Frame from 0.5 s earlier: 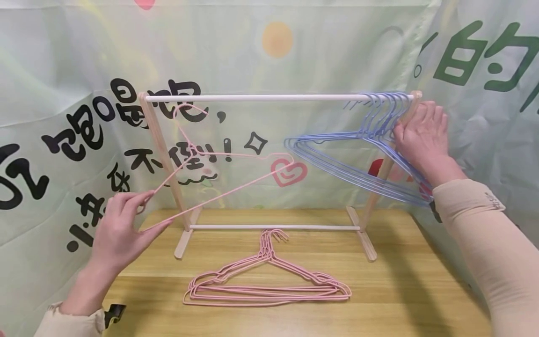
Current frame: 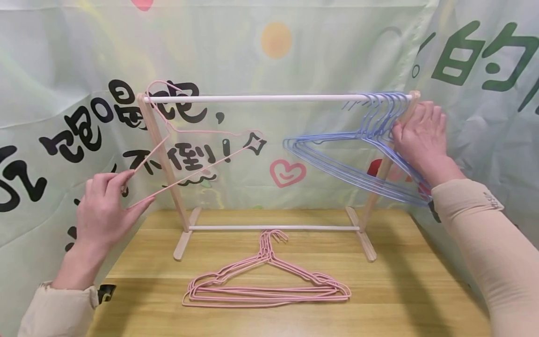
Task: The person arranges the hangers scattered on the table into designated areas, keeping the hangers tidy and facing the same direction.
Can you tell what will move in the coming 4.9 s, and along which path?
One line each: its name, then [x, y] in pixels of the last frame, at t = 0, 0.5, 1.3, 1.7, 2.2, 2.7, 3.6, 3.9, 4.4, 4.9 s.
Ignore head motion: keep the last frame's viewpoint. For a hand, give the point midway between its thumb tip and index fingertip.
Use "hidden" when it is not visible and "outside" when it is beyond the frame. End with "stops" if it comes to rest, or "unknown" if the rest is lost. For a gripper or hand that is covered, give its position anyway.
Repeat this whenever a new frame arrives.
pink wire hanger: [184, 153] [170, 150] [169, 160] stops
left hand: [143, 185] [134, 178] [133, 186] [131, 186] [135, 193] [165, 211] [233, 255] [243, 274] [248, 284] [247, 286]

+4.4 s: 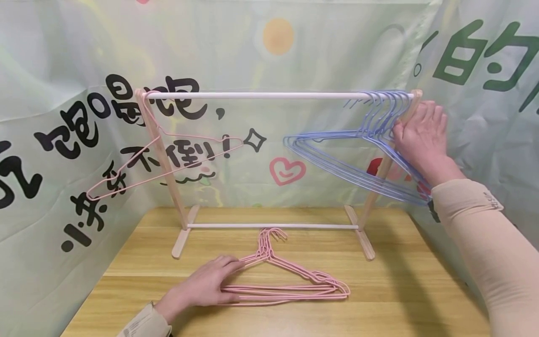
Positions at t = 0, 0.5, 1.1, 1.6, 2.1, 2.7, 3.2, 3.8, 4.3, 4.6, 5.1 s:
pink wire hanger: [266, 279] [266, 280] [266, 278] [267, 276] [268, 275] [267, 263] [254, 240] [224, 206] [196, 180] [187, 162] [182, 156]
left hand: [247, 282] [246, 285] [246, 284] [245, 280] [244, 278] [239, 268] [223, 253] [194, 226] [169, 204] [159, 189] [156, 175]

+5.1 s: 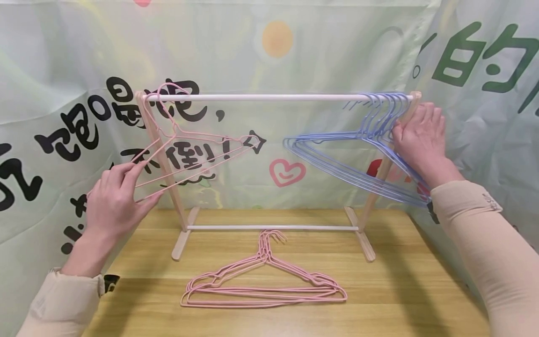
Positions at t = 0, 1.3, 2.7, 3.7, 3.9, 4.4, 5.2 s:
left hand: [156, 176] [149, 178] [181, 213] [239, 268] [242, 277] [244, 285] [245, 289]

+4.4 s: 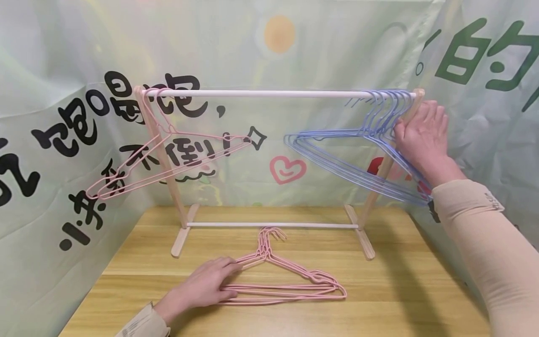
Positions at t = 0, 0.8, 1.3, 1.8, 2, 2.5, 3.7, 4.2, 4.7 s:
pink wire hanger: [265, 277] [268, 284] [268, 284] [268, 284] [268, 283] [268, 277] [244, 227] [229, 196] [213, 169]
left hand: [244, 282] [244, 286] [244, 295] [243, 292] [243, 291] [242, 285] [214, 242] [197, 215] [179, 186]

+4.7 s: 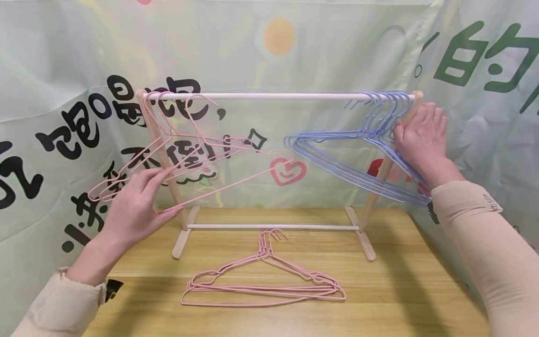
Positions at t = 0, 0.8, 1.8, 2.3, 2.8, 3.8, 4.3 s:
pink wire hanger: [213, 170] [187, 154] [182, 159] stops
left hand: [180, 188] [160, 173] [156, 175] [156, 177] [177, 195] [237, 255] [242, 280]

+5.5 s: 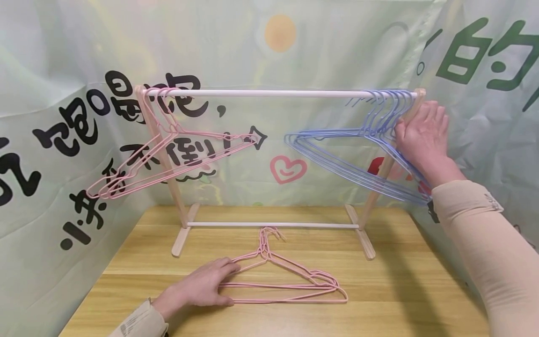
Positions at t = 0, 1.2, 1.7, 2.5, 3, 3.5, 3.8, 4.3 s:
pink wire hanger: [268, 281] [270, 275] [269, 270] [249, 224] [226, 189] [207, 158] [197, 149] [190, 152]
left hand: [241, 287] [242, 281] [240, 276] [218, 241] [194, 211] [175, 184] [169, 171] [164, 170]

